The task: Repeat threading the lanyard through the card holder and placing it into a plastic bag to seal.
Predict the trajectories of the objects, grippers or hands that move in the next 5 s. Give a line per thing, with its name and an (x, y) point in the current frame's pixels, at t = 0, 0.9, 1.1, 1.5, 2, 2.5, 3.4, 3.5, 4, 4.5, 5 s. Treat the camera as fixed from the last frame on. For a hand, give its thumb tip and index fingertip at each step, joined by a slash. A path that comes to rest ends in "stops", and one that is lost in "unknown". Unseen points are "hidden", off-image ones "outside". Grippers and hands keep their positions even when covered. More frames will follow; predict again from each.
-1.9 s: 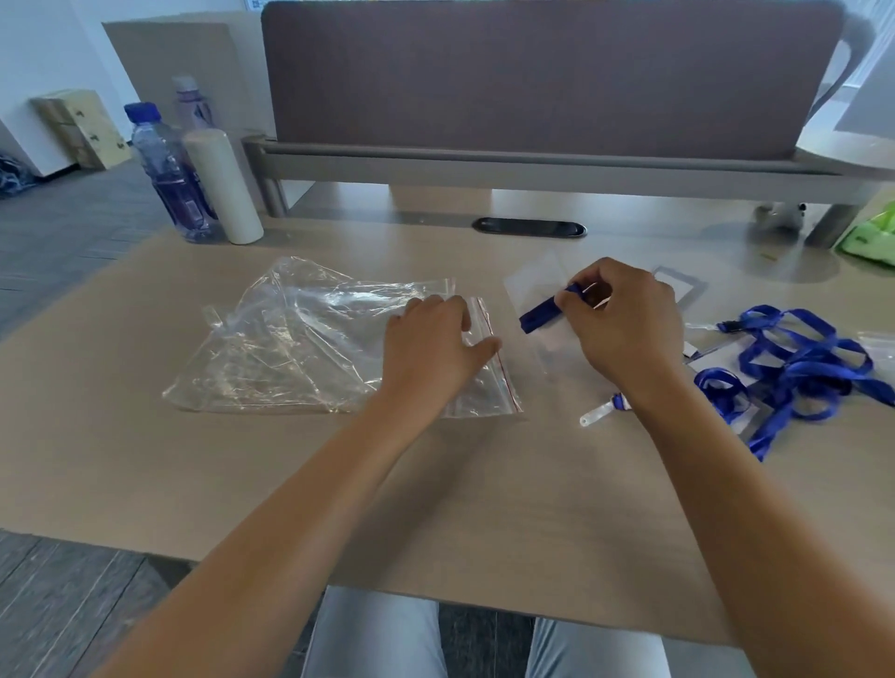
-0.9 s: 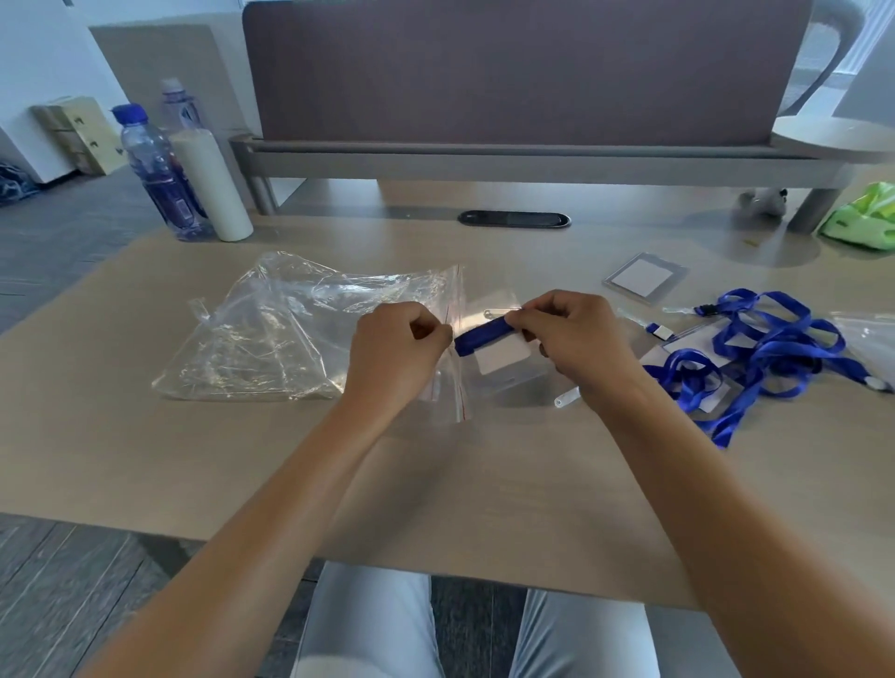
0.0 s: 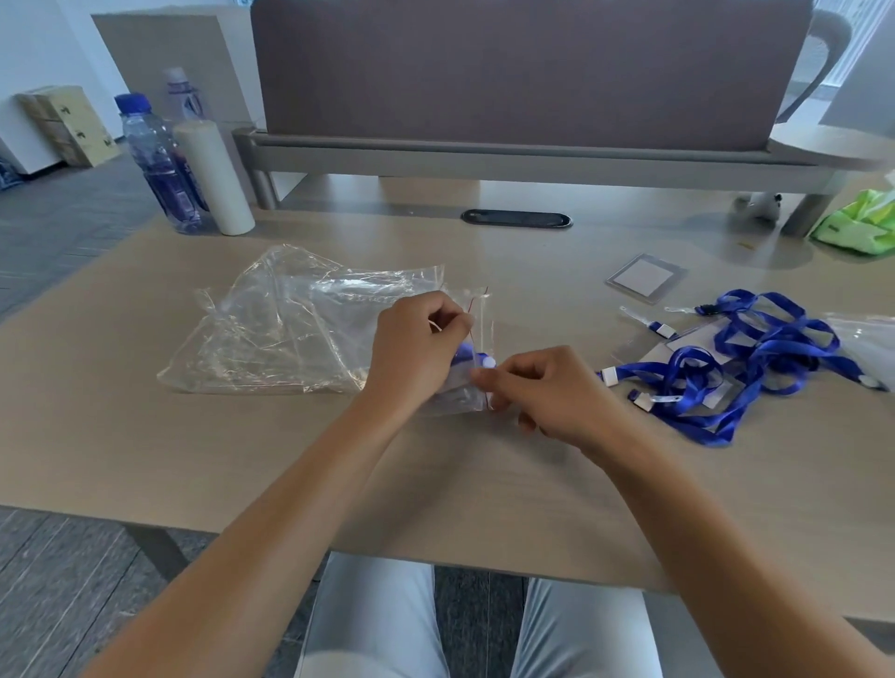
card holder wrapped in blue lanyard: (466, 363) (477, 339) (495, 317) (554, 284) (660, 211) (709, 306) (681, 327) (692, 324) (684, 331) (675, 338) (685, 321)
clear zip bag with red strip: (350, 333) (452, 336) (475, 305) (581, 228) (706, 143) (729, 200) (719, 220) (724, 219) (725, 223) (709, 220) (706, 211)
left hand: (463, 317)/(460, 331) (467, 263)/(477, 264) (465, 221)/(480, 223) (509, 87)/(518, 97) (667, 2)/outside (683, 30)/(694, 30) (661, 59)/(663, 71) (665, 57)/(663, 69) (658, 57)/(660, 73) (625, 56)/(632, 74) (622, 65)/(620, 75)
right hand: (478, 370)/(489, 399) (547, 346)/(535, 346) (588, 303)/(567, 294) (728, 165)/(733, 142) (707, 37)/(708, 30) (709, 49)/(713, 58) (692, 80)/(696, 93) (693, 79)/(699, 93) (703, 100)/(702, 111) (770, 161)/(772, 170) (780, 156)/(772, 168)

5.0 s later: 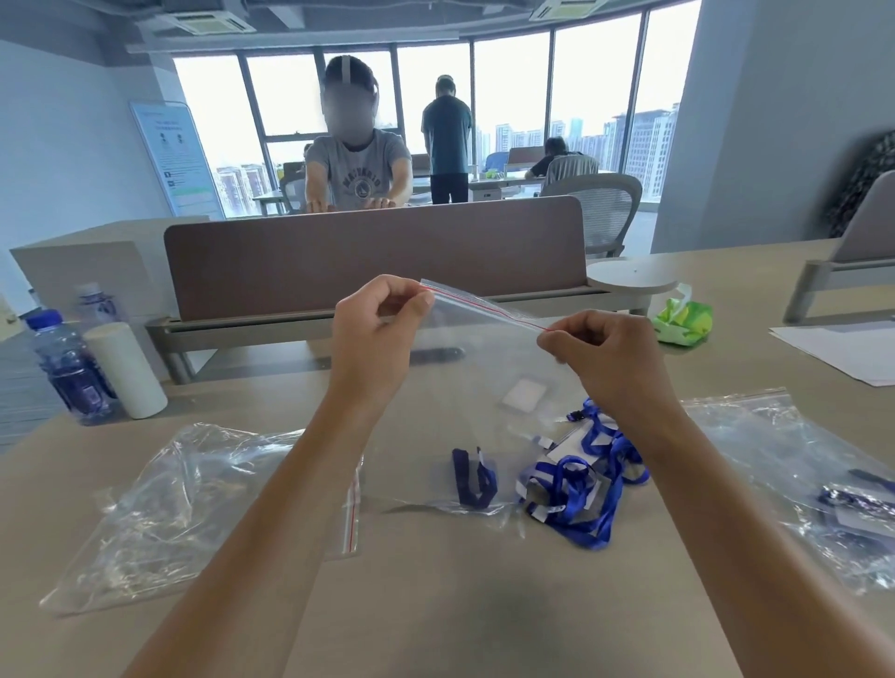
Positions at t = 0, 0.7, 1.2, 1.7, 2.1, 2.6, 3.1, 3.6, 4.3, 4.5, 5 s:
card holder wrapped in blue lanyard: (474, 479) (483, 463) (534, 474) (717, 499) outside (873, 509) (828, 508) stops
clear zip bag with red strip: (461, 408) (489, 389) (537, 383) (705, 394) outside (812, 438) (777, 472) stops
clear card holder with white insert: hidden hidden hidden hidden hidden hidden hidden (564, 452) (579, 442) (579, 441) (557, 447)
left hand: (425, 292)/(426, 296) (423, 266)/(425, 271) (458, 243)/(461, 243) (571, 240)/(573, 237) (735, 274)/(739, 270) (689, 350)/(690, 353) (624, 382)/(623, 374) (522, 442)/(528, 436) (599, 468)/(564, 439) (592, 466)/(562, 435) (547, 453)/(546, 434)
right hand: (545, 330)/(545, 336) (591, 312)/(604, 328) (655, 299)/(651, 305) (823, 268)/(822, 270) outside (829, 331)/(826, 331) (704, 383)/(713, 366) (580, 449)/(569, 439) (603, 461)/(599, 443) (607, 455)/(602, 444) (592, 454)/(587, 443)

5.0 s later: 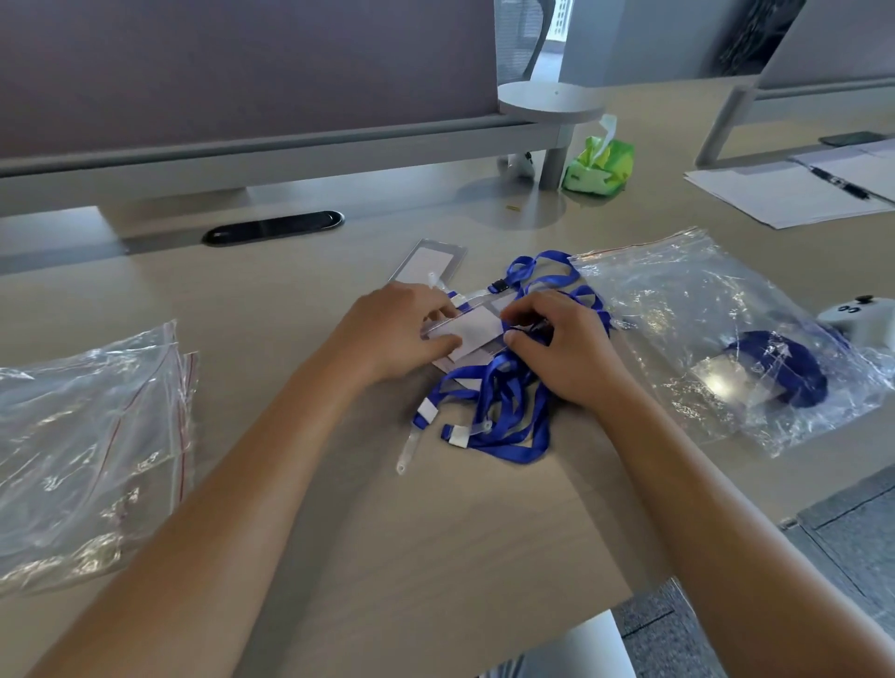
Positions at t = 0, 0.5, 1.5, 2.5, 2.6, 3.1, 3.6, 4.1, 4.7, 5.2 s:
clear card holder with white insert: (468, 331) (469, 329) (417, 289) (433, 276) (433, 274) (447, 268) (451, 267) (412, 220) (403, 211) (446, 287)
blue lanyard: (551, 280) (551, 280) (569, 288) (501, 311) (505, 315) (520, 318) (521, 317) (463, 319) (457, 280) (507, 201)
left hand: (457, 341)/(454, 316) (476, 360)/(452, 319) (376, 293)/(385, 283) (403, 258)/(413, 249) (403, 255)/(414, 247) (453, 263)/(440, 225) (454, 252)/(450, 233) (399, 205)/(397, 197) (385, 200)/(381, 192) (436, 283)/(443, 273)
right hand: (511, 335)/(505, 322) (514, 327)/(509, 321) (487, 281)/(482, 283) (448, 249)/(448, 222) (448, 247)/(443, 222) (460, 239)/(454, 224) (456, 229)/(454, 211) (471, 265)/(471, 240) (435, 271)/(417, 299) (490, 176)/(480, 177)

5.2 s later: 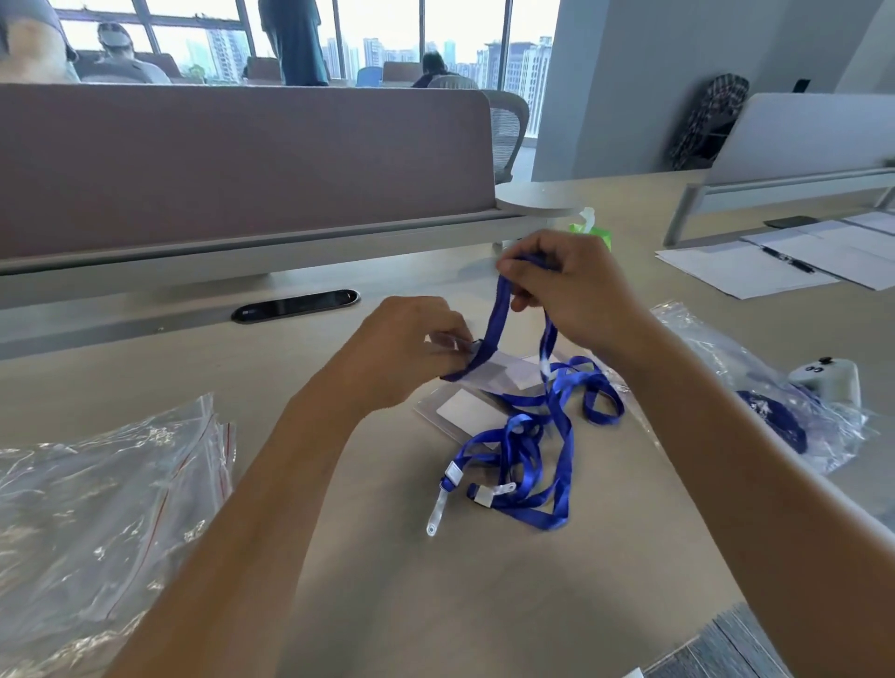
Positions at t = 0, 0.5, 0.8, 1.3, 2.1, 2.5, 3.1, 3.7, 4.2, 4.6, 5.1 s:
clear card holder with white insert: (473, 359) (453, 299) (447, 312) (476, 355) (234, 476) (145, 519) (232, 456) (224, 480) (212, 485) (213, 517) (173, 530)
blue lanyard: (520, 287) (471, 320) (451, 328) (476, 355) (232, 477) (146, 520) (229, 455) (222, 481) (215, 475) (216, 512) (171, 520)
left hand: (464, 356)/(471, 347) (430, 284)/(433, 284) (430, 305)/(430, 300) (466, 338)/(469, 335) (218, 470)/(217, 457) (143, 500)/(126, 502) (181, 515)/(118, 526) (143, 493)/(155, 499) (189, 520)/(197, 524) (198, 494)/(200, 502) (195, 426)/(209, 436)
right hand: (509, 268)/(501, 270) (502, 344)/(500, 367) (492, 340)/(484, 342) (492, 311)/(486, 310) (241, 451)/(221, 430) (165, 487)/(159, 474) (243, 427)/(251, 422) (255, 438)/(257, 457) (246, 451)/(250, 466) (256, 476)/(249, 493) (222, 574)/(228, 577)

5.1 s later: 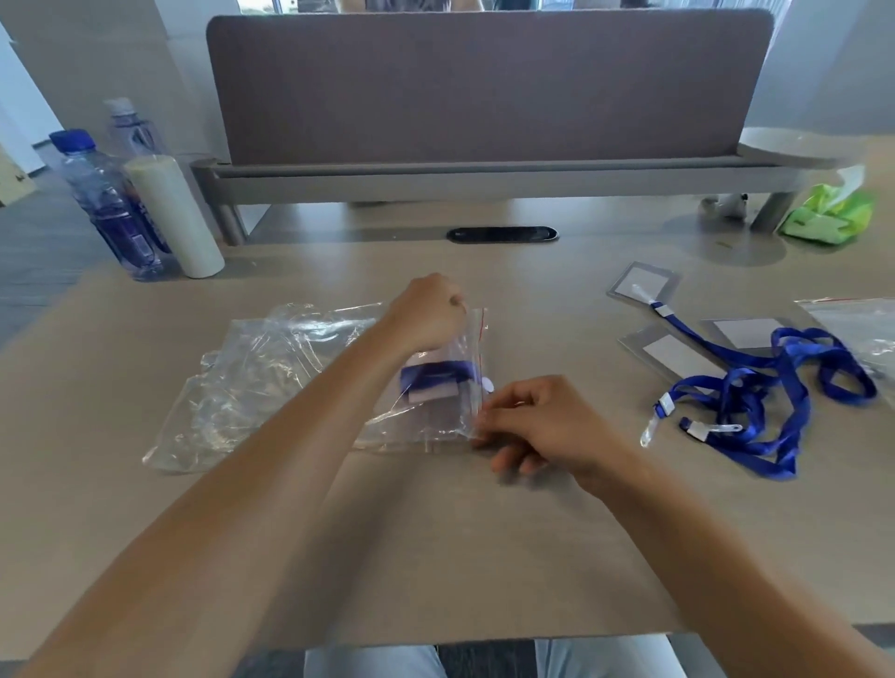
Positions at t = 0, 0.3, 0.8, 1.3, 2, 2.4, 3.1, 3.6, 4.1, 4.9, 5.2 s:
clear card holder with white insert: (436, 382) (462, 379) (552, 381) (722, 367) (828, 427) (838, 439) (802, 438) (767, 433) (769, 385) (754, 362) (757, 356)
blue lanyard: (436, 375) (461, 372) (551, 381) (718, 367) (822, 426) (833, 438) (798, 437) (764, 433) (765, 385) (750, 362) (753, 356)
clear zip bag with red strip: (371, 377) (416, 378) (571, 327) (881, 248) outside outside outside outside outside (868, 262) (856, 258)
left hand: (450, 311)/(457, 321) (465, 302)/(472, 308) (517, 186)/(529, 200) (660, 56)/(671, 78) (858, 85)/(870, 86) (881, 87)/(888, 104) (875, 126)/(876, 141) (830, 139)/(828, 158) (777, 77)/(776, 90) (727, 63)/(745, 69) (728, 58)/(745, 64)
right hand: (480, 420)/(479, 425) (532, 404)/(524, 402) (718, 277)/(715, 261) outside outside outside (882, 152)/(879, 170) (863, 191)/(870, 204) outside outside outside

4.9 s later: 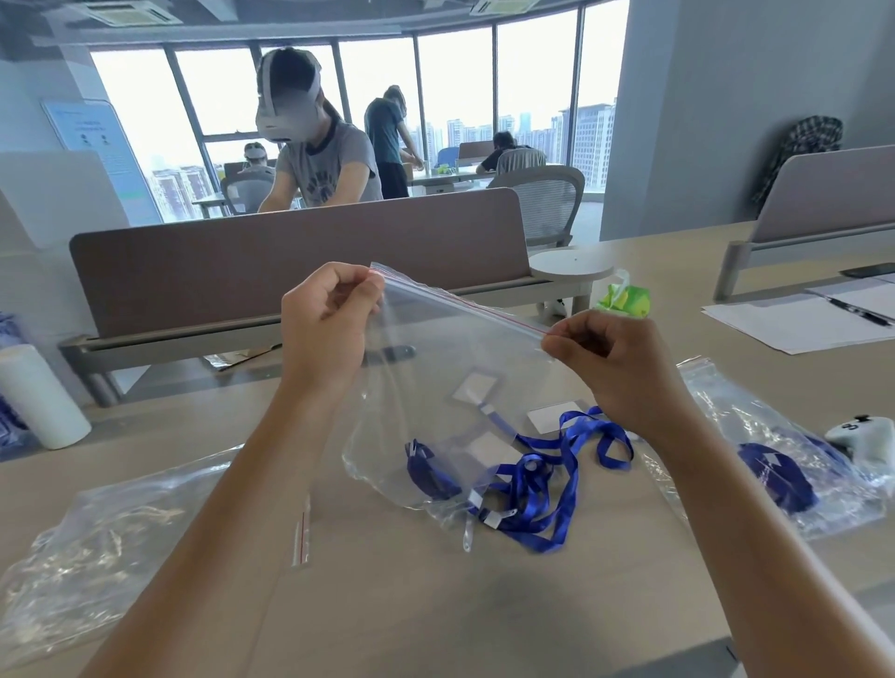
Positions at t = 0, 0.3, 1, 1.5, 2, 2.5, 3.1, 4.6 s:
clear card holder with white insert: (432, 471) (436, 466) (520, 475) (759, 501) (836, 459) (775, 474) stops
blue lanyard: (432, 471) (436, 466) (519, 474) (757, 500) (835, 455) (772, 466) stops
clear zip bag with red strip: (450, 398) (450, 395) (519, 396) (755, 413) (792, 391) (712, 441) stops
left hand: (373, 276)/(382, 279) (373, 273)/(381, 277) (425, 248)/(428, 246) (600, 267)/(604, 271) (648, 312)/(655, 317) (614, 369)/(602, 355) (473, 409)/(474, 401) (482, 404)/(475, 367)
right hand: (546, 337)/(549, 342) (548, 327)/(560, 344) (651, 293)/(650, 304) outside/(894, 279) (845, 261)/(841, 260) (700, 350)/(713, 346) (542, 401)/(543, 398) (507, 413)/(509, 402)

